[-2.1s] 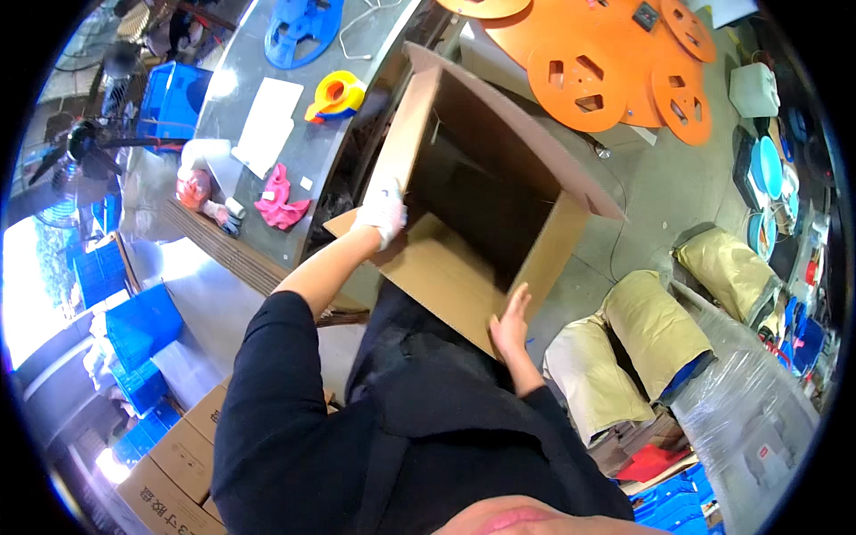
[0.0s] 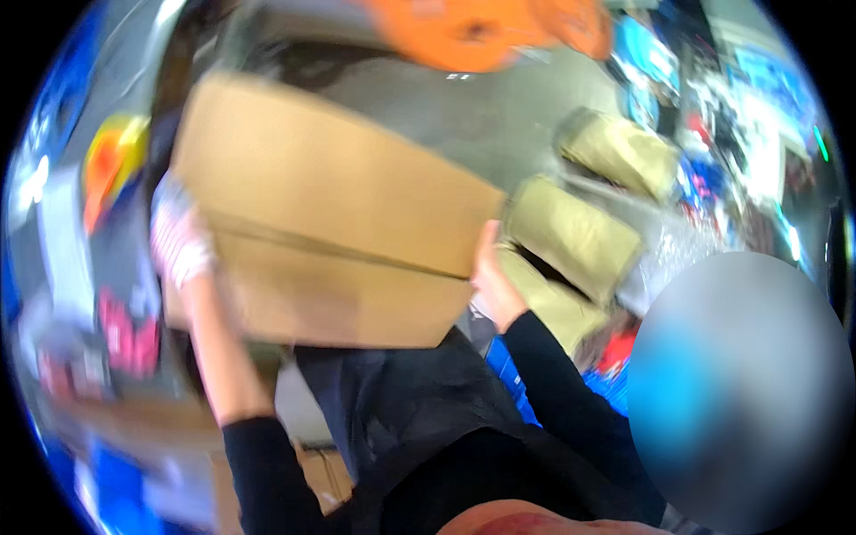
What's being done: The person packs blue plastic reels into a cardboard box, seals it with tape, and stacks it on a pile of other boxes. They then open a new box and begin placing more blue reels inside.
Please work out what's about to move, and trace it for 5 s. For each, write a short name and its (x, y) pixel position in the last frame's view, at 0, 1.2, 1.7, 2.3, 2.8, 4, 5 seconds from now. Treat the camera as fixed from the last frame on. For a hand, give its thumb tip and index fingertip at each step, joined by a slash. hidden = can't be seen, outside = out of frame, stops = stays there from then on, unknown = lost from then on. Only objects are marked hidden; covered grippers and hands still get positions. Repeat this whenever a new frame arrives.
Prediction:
open cardboard box: (328, 221) (328, 221) (331, 227) (331, 227) (339, 227) (361, 243) (337, 255)
blue and orange tape dispenser: (114, 167) (260, 197) (303, 276) (287, 273) (261, 253) (528, 293) (522, 293)
left hand: (184, 201)/(180, 177) (219, 175)/(209, 176) (218, 221)/(212, 214) (265, 240)/(277, 238) (172, 201)/(176, 206) (201, 203)/(196, 169) (472, 258)/(484, 231)
right hand: (500, 224)/(470, 226) (318, 140)/(310, 121) (339, 277)/(346, 244) (339, 292)/(338, 237) (304, 269)/(320, 215) (541, 310)/(535, 281) (528, 315)/(526, 282)

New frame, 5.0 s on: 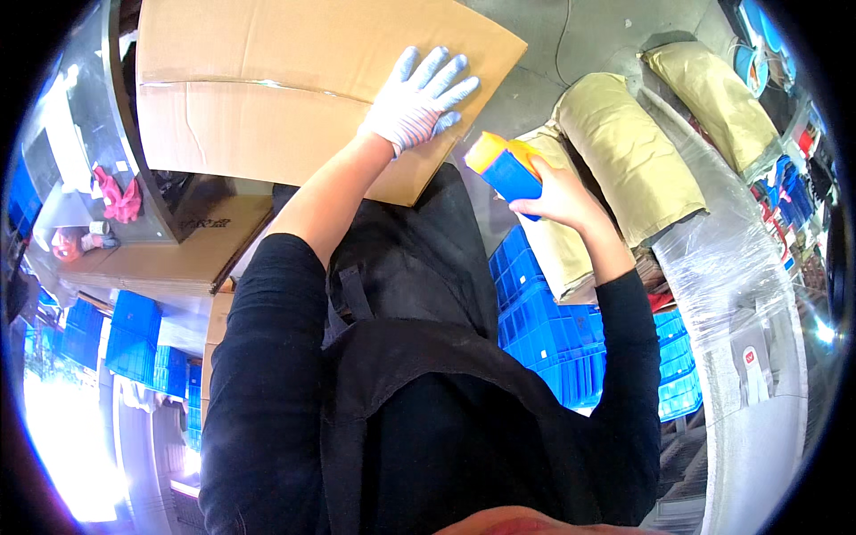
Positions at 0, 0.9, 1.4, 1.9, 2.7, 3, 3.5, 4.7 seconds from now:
open cardboard box: (314, 94) (325, 82) (343, 75) (351, 135) (288, 1) (288, 1) outside (216, 58)
blue and orange tape dispenser: (508, 173) (524, 116) (539, 104) (447, 153) (271, 278) (110, 231) (64, 158) (69, 160)
left hand: (455, 111)/(475, 80) (424, 102)/(446, 75) (149, 46)/(169, 39) (77, 251)/(93, 210) (255, 303)/(259, 259) (118, 235)/(116, 207) (89, 137)/(71, 153) (235, 150)/(179, 165)
right hand: (515, 205)/(532, 163) (501, 102)/(515, 119) (515, 90)/(519, 95) (574, 277)/(569, 248) (293, 288)/(298, 254) (166, 221)/(156, 173) (271, 83)/(265, 64) (591, 45)/(595, 39)

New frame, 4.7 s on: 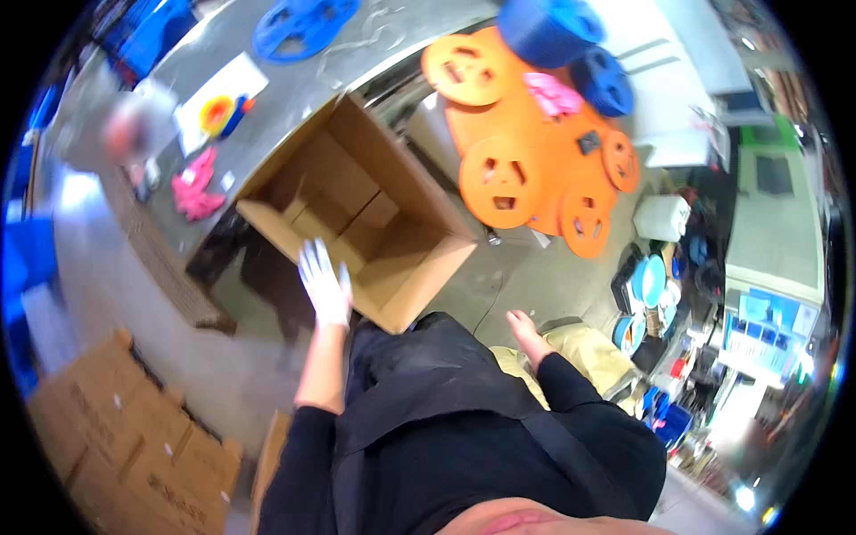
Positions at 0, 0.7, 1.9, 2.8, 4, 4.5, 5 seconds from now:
stack of blue reels: (548, 24) (548, 24) (563, 34) (531, 198) (603, 223) (613, 246) (600, 247)
blue plastic reel: hidden hidden hidden (539, 191) (590, 215) (509, 199) (499, 201)
left hand: (342, 264)/(318, 240) (357, 307)/(343, 304) (415, 304)/(404, 303) (422, 213)/(409, 190) (520, 265)/(540, 246) (472, 262)/(470, 248) (474, 258)/(466, 244)
right hand: (506, 312)/(508, 310) (536, 62)/(533, 61) (524, 56)/(525, 51) (645, 209)/(621, 206) (667, 222)/(645, 211) (658, 256)/(642, 247) (654, 257)/(639, 248)

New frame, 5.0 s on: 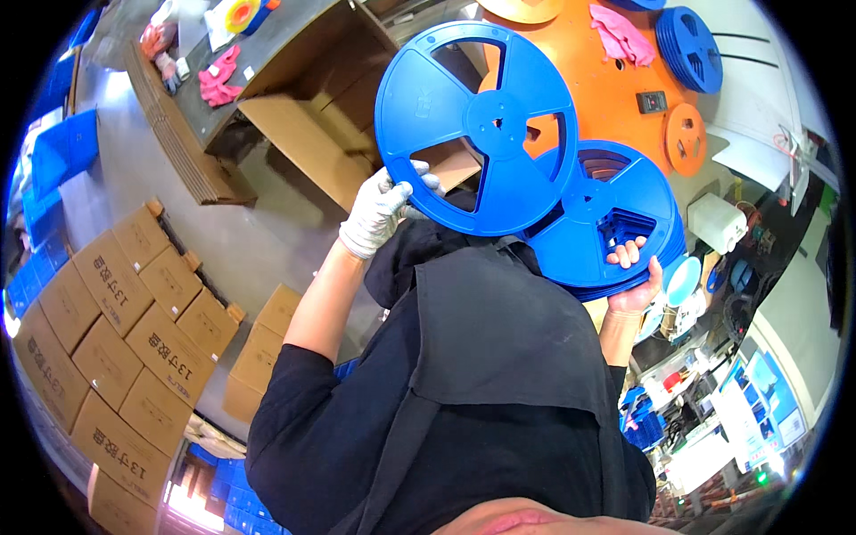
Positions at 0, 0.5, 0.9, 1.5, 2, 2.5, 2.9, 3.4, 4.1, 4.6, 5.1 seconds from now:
stack of blue reels: (599, 218) (595, 214) (590, 196) (600, 185) (623, 210) (606, 225) (608, 224) (616, 244) (613, 195) (622, 236) (609, 236)
blue plastic reel: (481, 127) (395, 124) (387, 119) (378, 114) stops
blue plastic reel: hidden hidden (588, 187) (605, 173) (504, 101) (487, 131) (479, 142) (529, 72) (523, 65) stops
blue plastic reel: hidden hidden hidden hidden hidden hidden hidden (612, 229) (621, 186) (540, 123) (534, 127)
left hand: (411, 182)/(419, 165) (398, 147)/(395, 140) (441, 136)/(434, 107) (480, 189)/(512, 183) (429, 197)/(432, 177) (424, 221)/(427, 199) (411, 233)/(412, 211) (507, 114)/(510, 108) (498, 176)/(531, 171) (451, 175)/(459, 161) (446, 173)/(452, 154)
right hand: (654, 260)/(641, 239) (656, 257)/(641, 235) (663, 272)/(650, 251) (689, 270)/(673, 247) (674, 237)/(653, 219) (663, 257)/(648, 243) (657, 254)/(642, 240) (648, 296)/(639, 277) (674, 298)/(664, 281) (658, 266)/(649, 246) (646, 275)/(638, 252)

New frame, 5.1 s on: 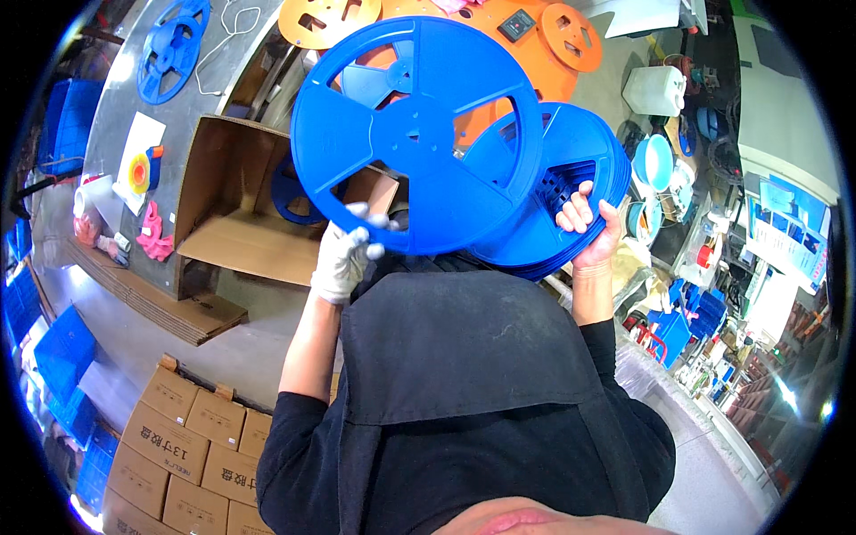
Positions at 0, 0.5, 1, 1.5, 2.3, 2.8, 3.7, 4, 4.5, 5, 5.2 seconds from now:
stack of blue reels: (548, 187) (552, 174) (537, 149) (559, 180) (557, 204) (567, 185) (589, 170) (593, 187) (583, 190) (557, 186) (527, 173)
blue plastic reel: (416, 135) (396, 84) (368, 81) (368, 81) hidden hidden hidden hidden hidden hidden hidden
blue plastic reel: hidden (538, 166) (523, 138) (459, 120) (436, 107) (404, 83) stops
blue plastic reel: hidden hidden hidden hidden hidden (559, 177) (464, 117) (469, 132) (473, 139) (418, 134) (351, 148)
left hand: (366, 226)/(363, 203) (372, 139)/(358, 128) (424, 205)/(457, 191) (396, 216)/(405, 199) (383, 180)/(382, 159) (385, 144)/(365, 121) (401, 202)/(405, 184) (394, 213)/(398, 195) (402, 211)/(409, 195) (363, 223)/(368, 204) (320, 249)/(323, 229)
right hand: (605, 202)/(586, 184) (630, 228)/(614, 202) (647, 217)/(629, 199) (616, 174)/(597, 160) (605, 210)/(590, 190) (647, 228)/(624, 217) (642, 182)/(612, 161) (648, 201)/(622, 182) (640, 204)/(614, 187) (618, 185)/(593, 180) (596, 169)/(571, 169)

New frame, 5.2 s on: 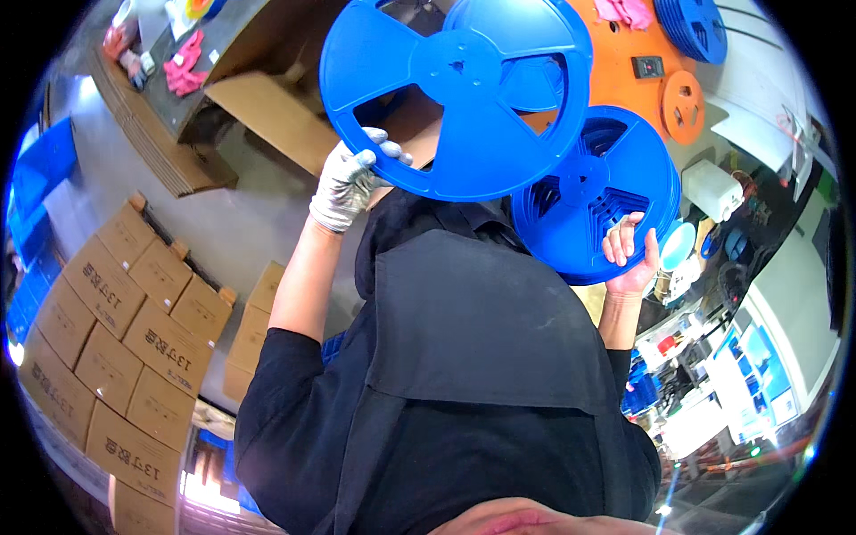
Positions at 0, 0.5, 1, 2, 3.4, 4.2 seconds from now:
stack of blue reels: (595, 194) (533, 203) (546, 237) (523, 232) (611, 197) (640, 205)
blue plastic reel: (456, 74) (342, 112) (370, 88) (394, 64) hidden hidden
left hand: (370, 152)/(381, 134) (333, 153)/(335, 144) (347, 107)/(333, 111) (417, 74)/(385, 72) (437, 130)/(430, 109) (509, 162)/(544, 168)
right hand: (654, 229)/(634, 215) (544, 250)/(546, 246) (560, 270)/(559, 270) (521, 280)/(522, 276) (664, 277)/(649, 261) (693, 307)/(681, 276)

